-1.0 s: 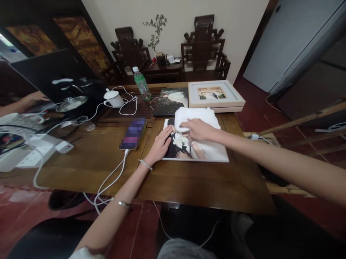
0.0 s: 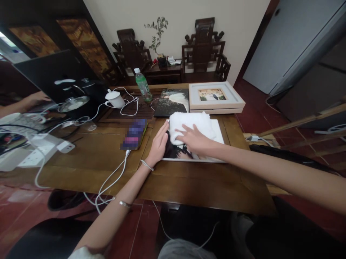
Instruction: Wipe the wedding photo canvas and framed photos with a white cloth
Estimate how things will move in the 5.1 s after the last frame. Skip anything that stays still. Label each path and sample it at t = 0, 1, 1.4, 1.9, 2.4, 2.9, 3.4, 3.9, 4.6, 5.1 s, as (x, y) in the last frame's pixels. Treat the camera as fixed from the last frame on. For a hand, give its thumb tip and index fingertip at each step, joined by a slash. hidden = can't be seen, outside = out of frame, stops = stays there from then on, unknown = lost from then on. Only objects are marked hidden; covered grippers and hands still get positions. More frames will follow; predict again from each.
white cloth: (191, 127) (217, 125) (224, 162) (217, 119) (229, 162) (213, 119) (221, 141) (211, 135) (214, 150) (206, 125)
left hand: (168, 134)/(171, 123) (174, 138)/(175, 129) stops
right hand: (190, 142)/(176, 140) (221, 138)/(205, 137) (232, 188)/(213, 188) (225, 129)/(211, 130) (240, 186)/(219, 188) (220, 127)/(206, 128) (227, 159)/(208, 159) (214, 150)/(197, 149) (215, 173)/(197, 170) (205, 138)/(192, 137)

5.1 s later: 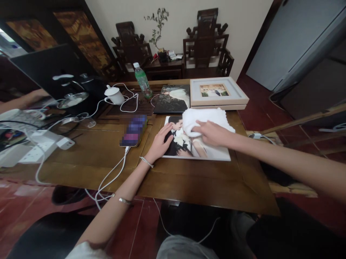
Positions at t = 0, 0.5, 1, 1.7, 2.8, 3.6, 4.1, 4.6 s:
white cloth: (207, 122) (205, 139) (199, 127) (200, 152) (193, 147) (190, 114) (224, 118) (225, 153)
left hand: (174, 135)/(176, 125) (173, 135)/(176, 125) (175, 135)/(176, 126) (171, 134)/(176, 125) (160, 128)/(169, 120) (170, 131)/(174, 127) stops
right hand: (206, 135)/(193, 134) (206, 157)/(190, 155) (195, 138)/(183, 138) (195, 174)/(182, 171) (195, 164)/(182, 171) (182, 125)/(175, 124) (229, 130)/(213, 128) (232, 174)/(213, 178)

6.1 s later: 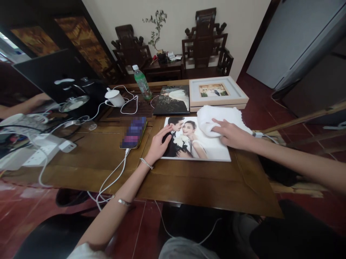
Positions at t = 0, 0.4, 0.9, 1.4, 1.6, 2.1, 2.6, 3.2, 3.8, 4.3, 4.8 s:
white cloth: (222, 121) (227, 148) (219, 125) (223, 142) (220, 126) (224, 150) (218, 122) (223, 144) (219, 130) (221, 148) (216, 133)
right hand: (226, 135)/(212, 134) (235, 170)/(215, 170) (223, 139)/(208, 139) (230, 161)/(212, 162) (225, 140)/(211, 140) (228, 174)/(212, 173) (221, 137)/(206, 136) (230, 165)/(214, 166) (221, 147)/(208, 146) (227, 170)/(211, 171) (222, 151)/(208, 152)

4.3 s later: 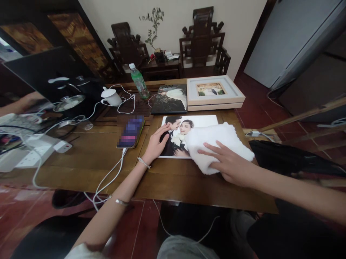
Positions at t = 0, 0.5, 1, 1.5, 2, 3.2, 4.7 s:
white cloth: (218, 147) (214, 131) (216, 144) (213, 120) (220, 149) (225, 135) (223, 124)
right hand: (224, 168)/(209, 170) (219, 149)/(206, 151) (222, 167)/(207, 167) (216, 132)/(203, 131) (226, 173)/(208, 172) (233, 152)/(216, 152) (223, 140)/(208, 135)

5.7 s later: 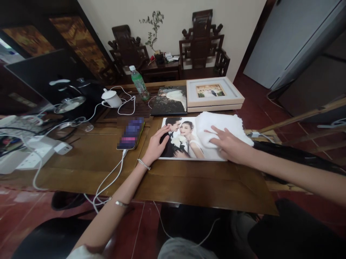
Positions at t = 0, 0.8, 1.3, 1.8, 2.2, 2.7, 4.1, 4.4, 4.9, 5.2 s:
white cloth: (222, 130) (221, 132) (220, 149) (218, 135) (219, 158) (218, 123) (219, 147) (215, 138) (216, 129) (219, 150)
right hand: (226, 148)/(209, 146) (225, 148)/(209, 148) (226, 172)/(208, 170) (223, 154)/(207, 152) (226, 185)/(208, 183) (224, 137)/(208, 136) (223, 171)/(206, 168) (221, 157)/(205, 159) (218, 146)/(205, 144) (224, 174)/(206, 171)

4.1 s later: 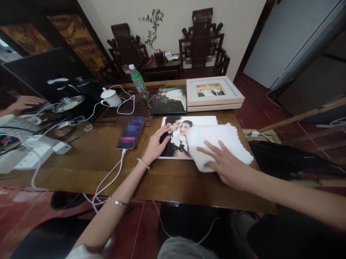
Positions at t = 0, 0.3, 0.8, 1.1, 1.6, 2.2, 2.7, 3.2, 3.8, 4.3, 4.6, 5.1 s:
white cloth: (218, 146) (214, 138) (216, 129) (219, 149) (213, 133) (214, 134) (218, 143) (215, 127) (213, 153) (220, 120) (221, 137) (213, 127)
right hand: (223, 170)/(206, 167) (221, 157)/(205, 158) (218, 146)/(204, 144) (224, 173)/(206, 171) (217, 152)/(203, 151) (219, 151)/(202, 151) (220, 165)/(202, 162) (221, 142)/(206, 141) (217, 176)/(199, 175) (224, 133)/(210, 131) (222, 157)/(206, 154) (218, 143)/(204, 142)

